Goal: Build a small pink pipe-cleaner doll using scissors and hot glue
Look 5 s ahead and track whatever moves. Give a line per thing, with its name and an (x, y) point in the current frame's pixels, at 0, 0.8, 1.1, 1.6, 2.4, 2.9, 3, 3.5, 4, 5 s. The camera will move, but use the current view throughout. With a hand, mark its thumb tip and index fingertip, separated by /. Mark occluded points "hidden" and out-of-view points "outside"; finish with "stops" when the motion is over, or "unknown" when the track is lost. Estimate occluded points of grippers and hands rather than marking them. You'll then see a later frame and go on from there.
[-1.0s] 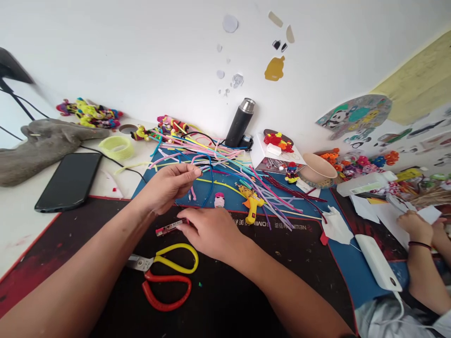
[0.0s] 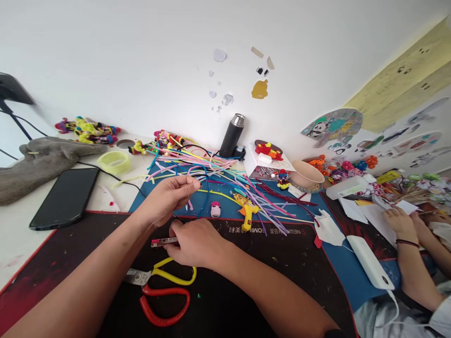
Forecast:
pink lighter: (166, 241) (190, 231) (198, 225) (197, 214) (219, 190) (219, 192) (219, 192) (220, 192) (214, 194) (216, 203)
left hand: (205, 183)/(195, 190) (204, 180)/(193, 187) (215, 191)/(204, 194) (208, 188)/(202, 192) (215, 190)/(206, 196) (216, 192)/(206, 198) (216, 191)/(206, 198) (218, 193)/(207, 199) (211, 188)/(200, 193) (215, 193)/(204, 199)
right hand: (164, 246)/(173, 235) (185, 224)/(192, 234) (193, 212)/(199, 225) (186, 215)/(191, 220) (210, 187)/(210, 193) (207, 192)/(211, 197) (208, 191)/(212, 198) (210, 190)/(212, 197) (211, 193)/(207, 201) (205, 200)/(217, 215)

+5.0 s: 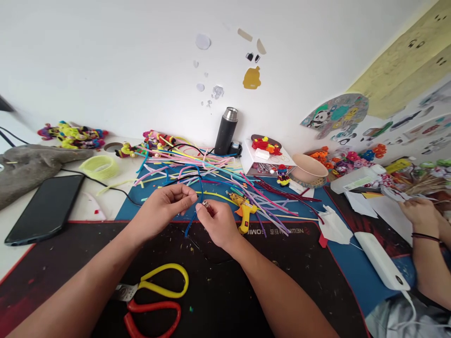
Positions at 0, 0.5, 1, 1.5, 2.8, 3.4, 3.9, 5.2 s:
pink lighter: (206, 207) (206, 205) (205, 206) (205, 207) (178, 238) (168, 249) stops
left hand: (203, 196)/(194, 203) (206, 199)/(197, 205) (206, 202)/(198, 207) (205, 203)/(197, 208) (197, 188)/(186, 195) (199, 191)/(189, 196) (205, 199)/(195, 205) (208, 204)/(199, 206)
right hand: (195, 204)/(209, 219) (196, 205)/(208, 218) (196, 207)/(208, 220) (195, 208)/(207, 220) (161, 246)/(170, 243) (185, 211)/(186, 217) (201, 198)/(201, 201) (202, 200)/(202, 203)

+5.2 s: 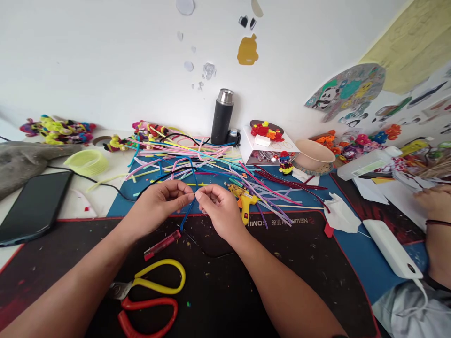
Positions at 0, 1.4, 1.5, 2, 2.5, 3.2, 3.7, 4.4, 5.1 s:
left hand: (201, 197)/(193, 200) (143, 157)/(173, 164) (143, 157)/(172, 164) (138, 156)/(168, 162) (136, 157)/(168, 162) (135, 155)/(169, 163) (136, 154)/(170, 164) (140, 160)/(172, 165) (138, 157)/(173, 166)
right hand: (195, 193)/(196, 196) (169, 199)/(168, 203) (169, 198)/(168, 202) (169, 195)/(167, 200) (168, 199)/(167, 203) (169, 198)/(169, 203) (168, 201)/(169, 203) stops

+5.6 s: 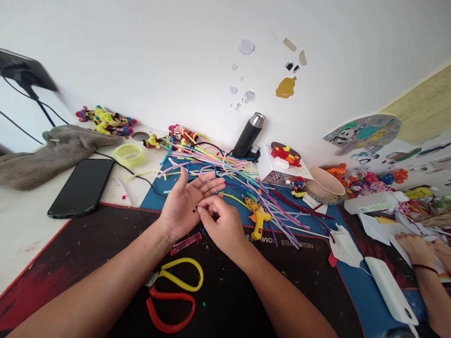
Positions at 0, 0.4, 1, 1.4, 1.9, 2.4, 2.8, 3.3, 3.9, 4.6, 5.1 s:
red and yellow scissors: (166, 285) (166, 285) (166, 285) (166, 285) (166, 285) (163, 285) (160, 281) (181, 291) (229, 247) (228, 230) (226, 228)
tiny black pipe-cleaner piece: (197, 207) (208, 202) (224, 195) (224, 195) (224, 196) hidden hidden hidden hidden hidden hidden
left hand: (186, 163)/(213, 176) (200, 169)/(214, 182) (230, 195)/(218, 203) (231, 197)/(221, 203) (232, 198)/(218, 205) (224, 190)/(205, 198) (220, 186)/(203, 197) (211, 178)/(196, 190) (201, 168)/(187, 179) (209, 175)/(197, 183) (217, 182)/(205, 189)
right hand: (200, 208)/(198, 209) (208, 201)/(209, 203) (224, 194)/(224, 197) (224, 195)/(224, 199) (224, 196)/(223, 200) (166, 287)/(175, 263) (160, 303)/(168, 280) (164, 318)/(170, 274) (245, 247)/(217, 245) (241, 226)/(212, 219) (218, 224)/(212, 212)

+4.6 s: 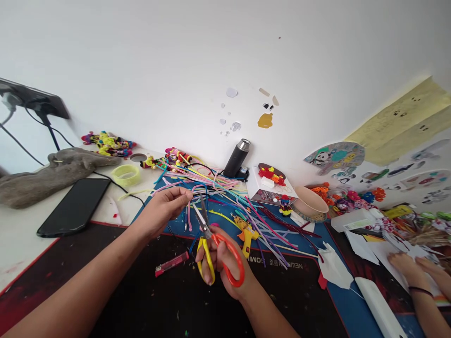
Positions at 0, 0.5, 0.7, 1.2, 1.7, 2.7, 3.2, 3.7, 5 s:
left hand: (197, 193)/(187, 201) (203, 200)/(194, 207) (204, 201)/(194, 207) (204, 202)/(194, 209) (205, 204)/(195, 209) (208, 209)/(199, 214) (209, 210)/(199, 216) (208, 211)/(199, 216) (210, 216)/(200, 219)
right hand: (223, 239)/(198, 236) (203, 240)/(200, 229) (204, 239)/(197, 229) (199, 243)/(198, 230) (200, 242)/(197, 230) (202, 243)/(196, 238) (201, 243)/(196, 241) (201, 244)/(197, 243) (197, 247)/(201, 250)

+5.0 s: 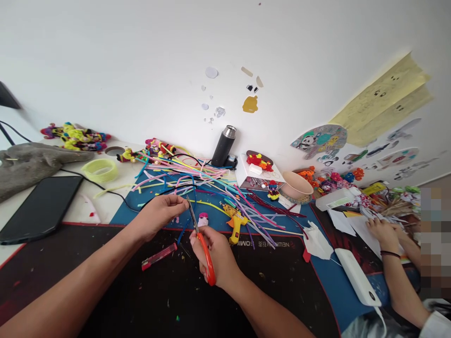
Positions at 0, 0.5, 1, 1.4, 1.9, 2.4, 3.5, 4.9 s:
red and yellow scissors: (202, 241) (200, 244) (208, 242) (151, 305) (134, 287) (126, 305) stops
tiny black pipe-cleaner piece: hidden hidden hidden hidden hidden hidden (193, 204) (173, 219)
left hand: (195, 206)/(186, 210) (196, 207)/(188, 211) (185, 193)/(173, 203) (174, 181)/(156, 198) (186, 189)/(170, 205) (192, 194)/(177, 206) (200, 202)/(187, 211) (162, 180)/(194, 186)
right hand: (184, 238)/(189, 240) (186, 244)/(189, 243) (196, 233)/(190, 236) (146, 335)/(154, 301) (137, 272)/(131, 274) (148, 246)/(145, 253) (195, 205)/(191, 206) (183, 217)/(177, 218)

